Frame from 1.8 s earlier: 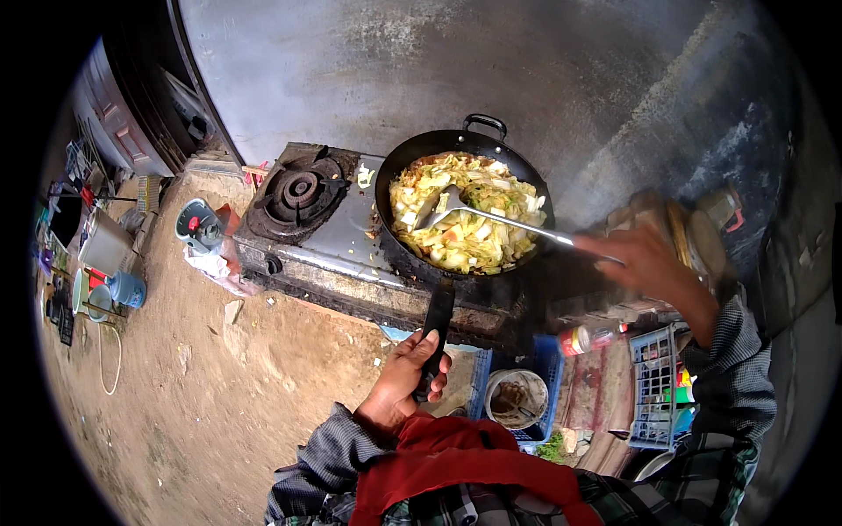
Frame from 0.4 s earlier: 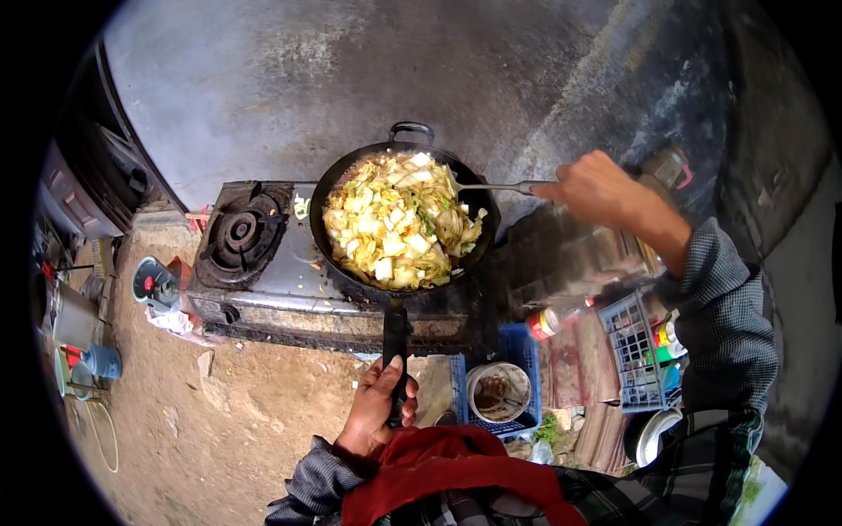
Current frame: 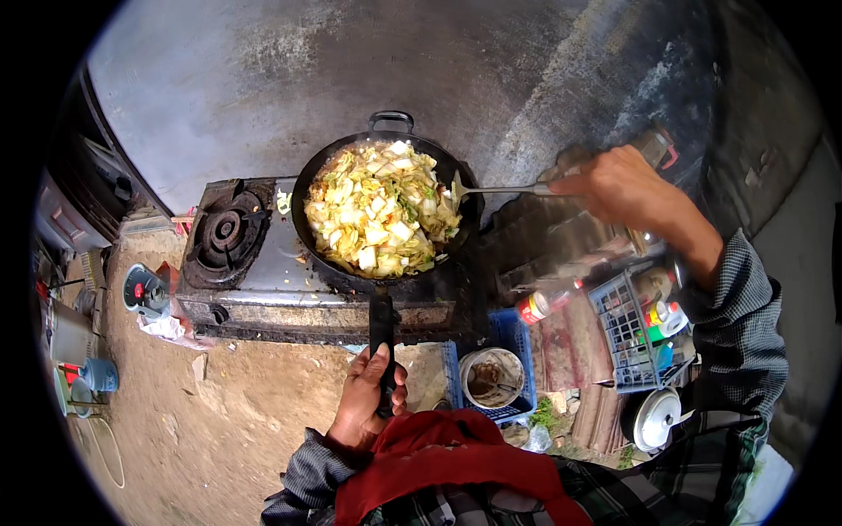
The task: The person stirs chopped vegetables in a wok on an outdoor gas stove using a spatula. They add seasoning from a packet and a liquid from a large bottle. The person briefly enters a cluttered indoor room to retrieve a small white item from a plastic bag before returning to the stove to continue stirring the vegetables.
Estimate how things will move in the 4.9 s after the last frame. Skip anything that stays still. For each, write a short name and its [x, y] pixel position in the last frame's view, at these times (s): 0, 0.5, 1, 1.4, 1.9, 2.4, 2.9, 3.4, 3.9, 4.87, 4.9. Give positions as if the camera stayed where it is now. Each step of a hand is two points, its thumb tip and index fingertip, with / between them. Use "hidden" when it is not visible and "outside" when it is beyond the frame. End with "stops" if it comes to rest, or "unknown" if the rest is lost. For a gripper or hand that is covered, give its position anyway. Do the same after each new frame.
metal spatula with long handle: [513, 189] [495, 237] [488, 255] [483, 256] [474, 263] [476, 225] [464, 171] [418, 174] [450, 242] [489, 275] [499, 274]
left hand: [381, 348]/[388, 356] [384, 345]/[395, 353] [391, 345]/[405, 346] [395, 346]/[409, 345] [393, 345]/[407, 345] [396, 346]/[408, 345] [396, 344]/[406, 349] [397, 343]/[403, 357] stops
right hand: [598, 194]/[560, 182] [604, 260]/[571, 234] [595, 292]/[568, 267] [594, 307]/[572, 272] [542, 331]/[534, 295] [517, 282]/[510, 251] [507, 234]/[501, 202] [462, 214]/[453, 189] [533, 301]/[514, 274] [556, 342]/[549, 308] [563, 344]/[558, 310]

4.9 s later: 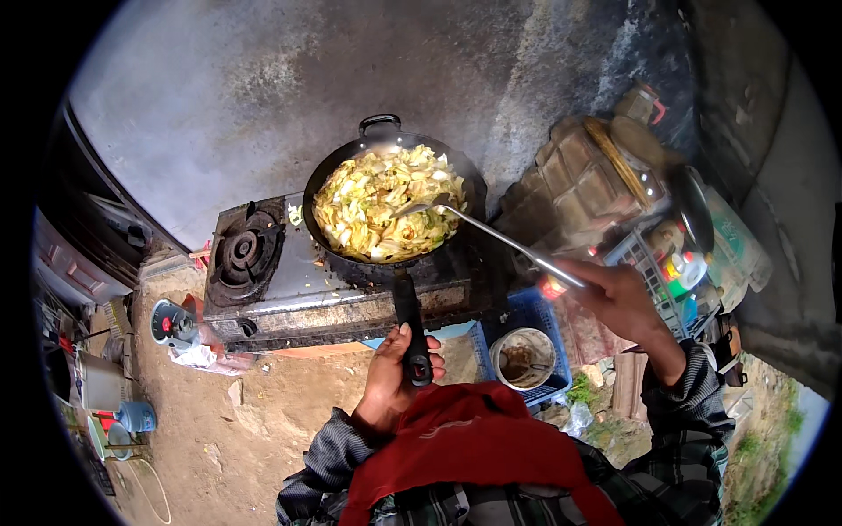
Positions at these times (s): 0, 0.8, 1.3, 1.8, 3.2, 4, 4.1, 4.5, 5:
metal spatula with long handle: [497, 235] [470, 239] [491, 226] [432, 228] [389, 241] [553, 437] [553, 437] [553, 437] hidden
left hand: [404, 325]/[417, 331] [411, 326]/[422, 332] [412, 326]/[429, 322] [412, 326]/[429, 323] [400, 318]/[424, 318] [432, 442]/[438, 443] [451, 483]/[459, 474] [504, 492]/[505, 494] [555, 480]/[537, 485]
right hand: [571, 292]/[560, 260] [551, 304]/[539, 268] [550, 301]/[542, 268] [488, 285]/[483, 254] [399, 300]/[421, 257] [459, 467]/[464, 466] [455, 487]/[459, 486] [505, 491]/[506, 492] outside

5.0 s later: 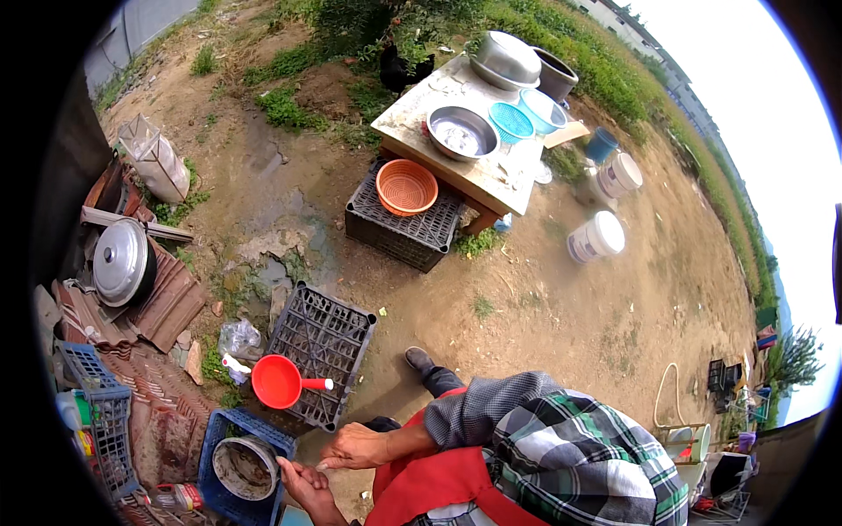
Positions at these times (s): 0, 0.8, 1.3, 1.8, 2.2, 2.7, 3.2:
left hand: [276, 459]/[297, 471] [414, 266]/[426, 287] [533, 246]/[530, 242] [647, 355]/[641, 356] [676, 421]/[670, 423] [660, 514]/[661, 515] outside
right hand: [325, 465]/[336, 456] [489, 258]/[492, 262] [567, 375]/[562, 381] [566, 440]/[560, 439] [611, 475]/[606, 476] [581, 492]/[574, 490] outside

